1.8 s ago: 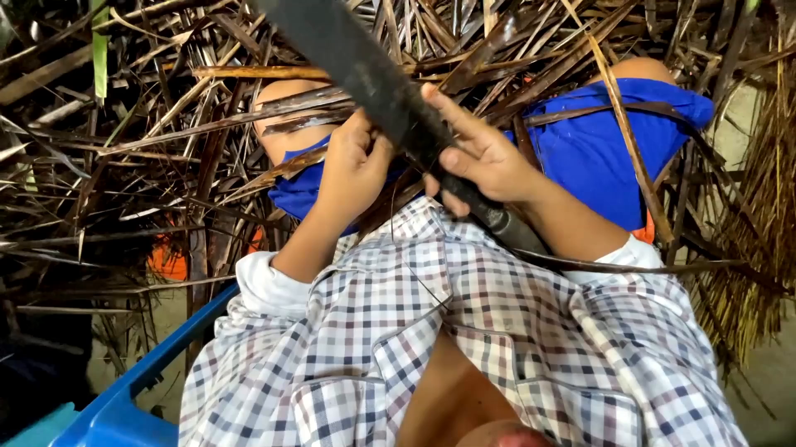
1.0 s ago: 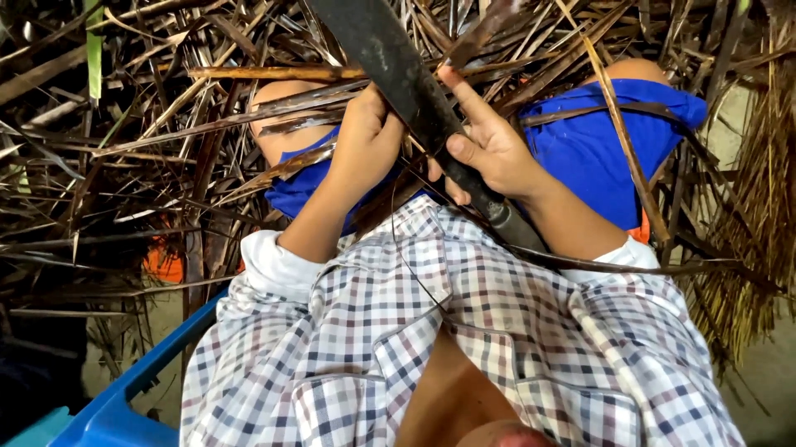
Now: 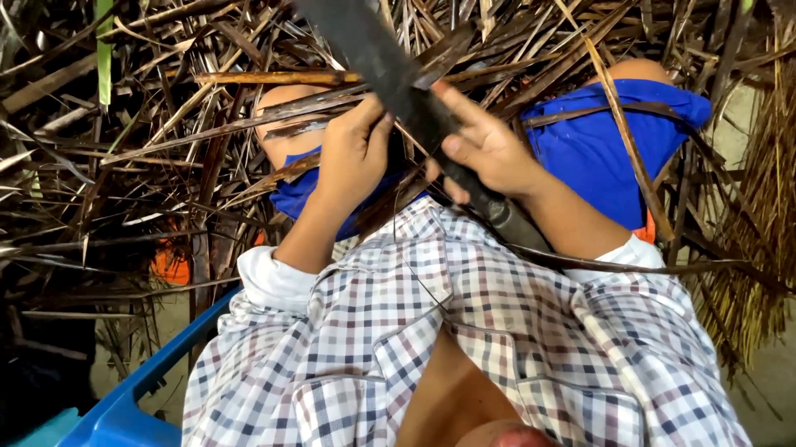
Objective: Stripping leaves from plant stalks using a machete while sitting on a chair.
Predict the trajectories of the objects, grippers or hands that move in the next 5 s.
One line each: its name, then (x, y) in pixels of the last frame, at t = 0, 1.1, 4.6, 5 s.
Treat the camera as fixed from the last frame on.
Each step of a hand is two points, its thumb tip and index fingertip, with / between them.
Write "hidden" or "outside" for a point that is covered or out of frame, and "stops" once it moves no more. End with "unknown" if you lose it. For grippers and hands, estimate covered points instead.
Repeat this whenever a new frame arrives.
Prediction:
machete: (417, 112) (512, 24) outside outside
left hand: (385, 115)/(393, 123) outside outside outside
right hand: (448, 147)/(434, 83) outside outside (380, 30)/(371, 11)

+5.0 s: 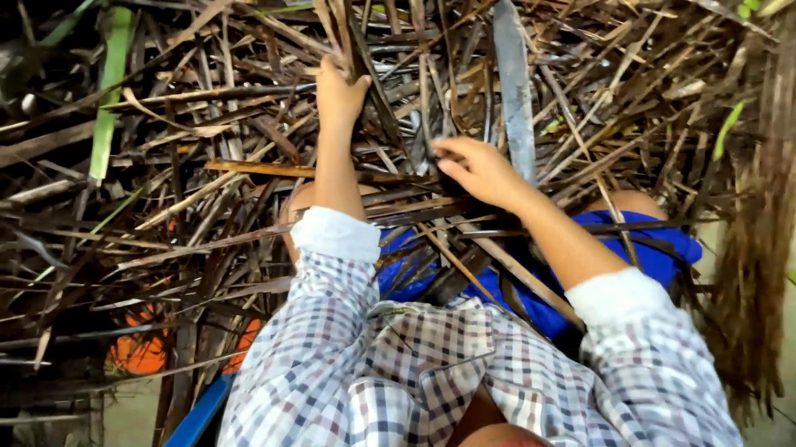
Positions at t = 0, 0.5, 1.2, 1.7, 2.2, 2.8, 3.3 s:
bundle of dried palm leaves: (352, 43) (358, 40) (332, 14) outside outside (424, 1) (440, 16)
left hand: (368, 75)/(336, 58) (345, 53)/(352, 41) (374, 59)/(336, 54) (352, 32)/(312, 6) (376, 41)/(348, 9) (434, 65)/(417, 49) (403, 69)/(417, 57)
right hand: (441, 164)/(430, 142) (393, 99)/(388, 102) (414, 82)/(400, 76) (404, 151)/(420, 105) (431, 115)/(432, 82) (446, 103)/(442, 101) (477, 77)/(466, 67)

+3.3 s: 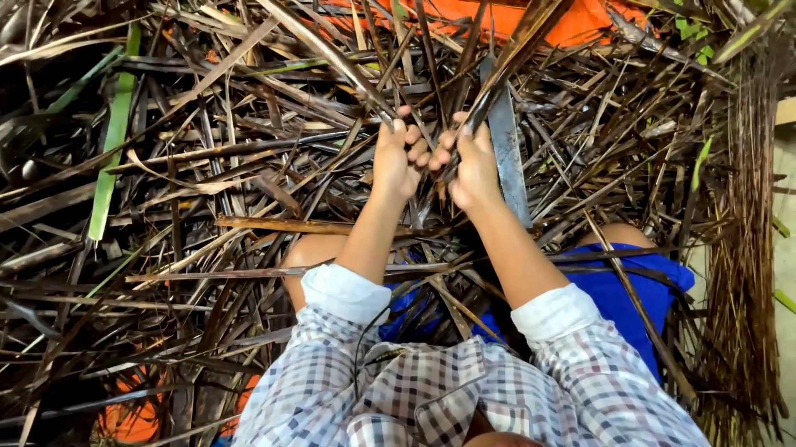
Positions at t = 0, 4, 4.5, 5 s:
left hand: (395, 120)/(408, 109) (376, 105)/(388, 116) unknown

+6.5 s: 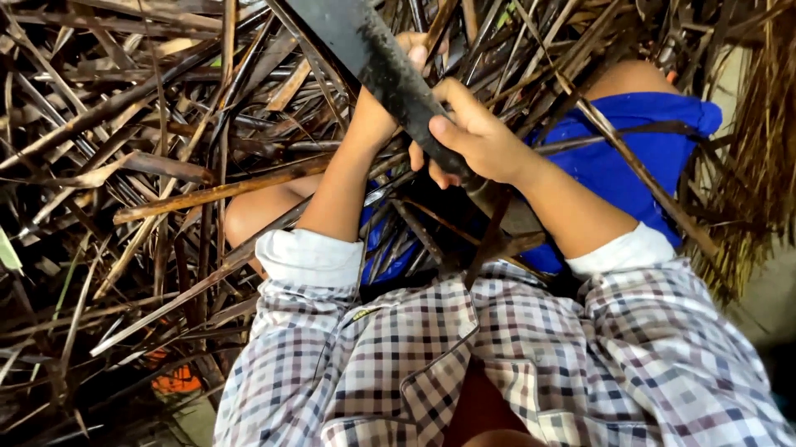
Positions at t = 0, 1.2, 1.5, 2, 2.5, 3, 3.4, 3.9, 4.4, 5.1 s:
machete: (404, 99) (417, 95) (434, 88) (443, 88) (436, 92) (429, 95) (426, 100) (441, 86) (498, 91) (537, 75)
left hand: (386, 39)/(424, 52) (388, 66)/(370, 101) (421, 67)/(415, 56) (425, 57)/(428, 64) (417, 81)/(418, 74) (420, 59)/(419, 71) (418, 70)/(425, 56) (416, 78)/(429, 43) (424, 63)/(429, 68) (407, 67)/(407, 86)
right hand: (434, 125)/(421, 116) (447, 122)/(430, 59) (458, 101)/(440, 34) (451, 92)/(437, 32) (439, 96)/(430, 37) (432, 108)/(418, 47) (434, 116)/(413, 50) (446, 90)/(421, 61) (486, 61)/(474, 83) (524, 29)/(520, 51)

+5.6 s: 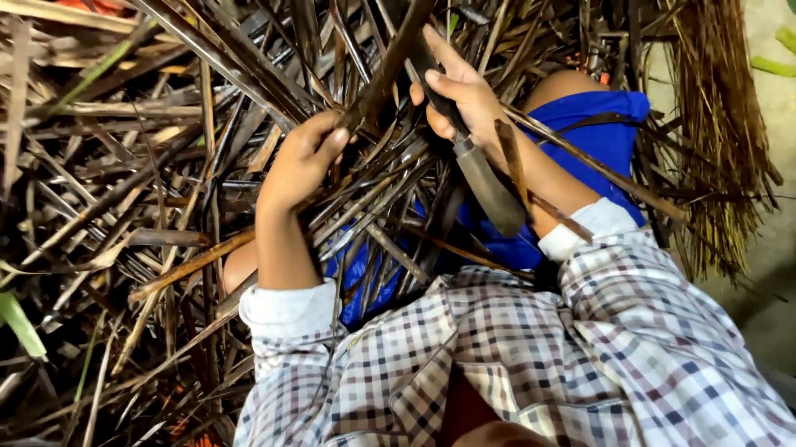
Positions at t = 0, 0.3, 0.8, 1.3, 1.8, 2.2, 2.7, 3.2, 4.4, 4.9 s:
machete: (425, 72) (472, 55) (497, 29) (476, 99) (377, 209) (403, 197) (498, 124) (440, 161) (481, 124) (523, 62)
brown palm leaf with stalk: (392, 62) (385, 93) (327, 111) (241, 138) (470, 125) (460, 137) (400, 222) (414, 163) (401, 197) (194, 308)
left hand: (346, 132)/(343, 150) (297, 223)/(289, 246) (94, 405)/(109, 410) (281, 203)/(275, 179) (406, 205)/(412, 180) (388, 223)/(394, 203) (385, 239)/(392, 228) (373, 234)/(382, 230) (343, 238)/(350, 224) (178, 310)/(195, 300)
right hand: (429, 76)/(427, 25) (465, 29)/outside (503, 0)/outside (490, 117)/(468, 24) (439, 246)/(400, 159) (457, 235)/(410, 148) (510, 135)/(472, 44) (469, 194)/(426, 106) (480, 121)/(462, 42) (535, 30)/outside

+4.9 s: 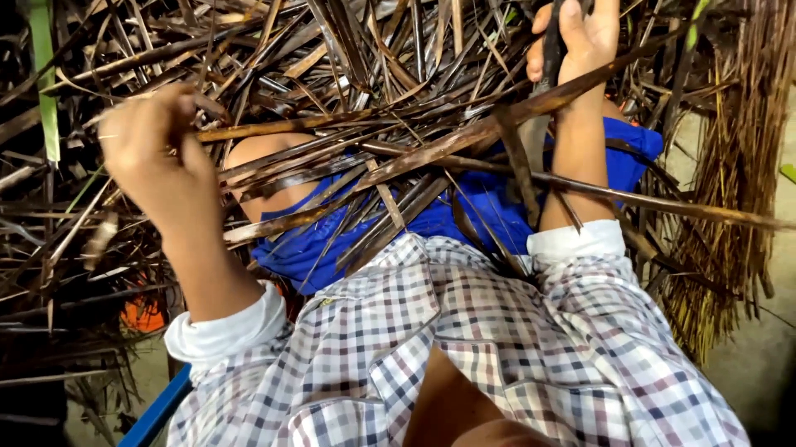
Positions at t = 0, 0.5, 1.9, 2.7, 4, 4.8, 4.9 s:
machete: (553, 43) (523, 52) (470, 97) (380, 111) (355, 132) (342, 146) (342, 146)
brown palm leaf with stalk: (187, 106) (83, 105) (423, 200) (392, 193) (359, 176) (368, 197) (368, 197)
left hand: (173, 99)/(190, 98) (119, 60)/(125, 52) (396, 161)/(408, 137) (368, 104)/(373, 126) (337, 118)/(338, 144) (329, 132)/(316, 166) (329, 133)/(322, 168)
right hand: (572, 13)/outside (530, 42)/outside (478, 107)/(483, 29) (414, 153)/(397, 102) (389, 172)/(372, 152) (386, 189)/(364, 166) (386, 187)/(364, 165)

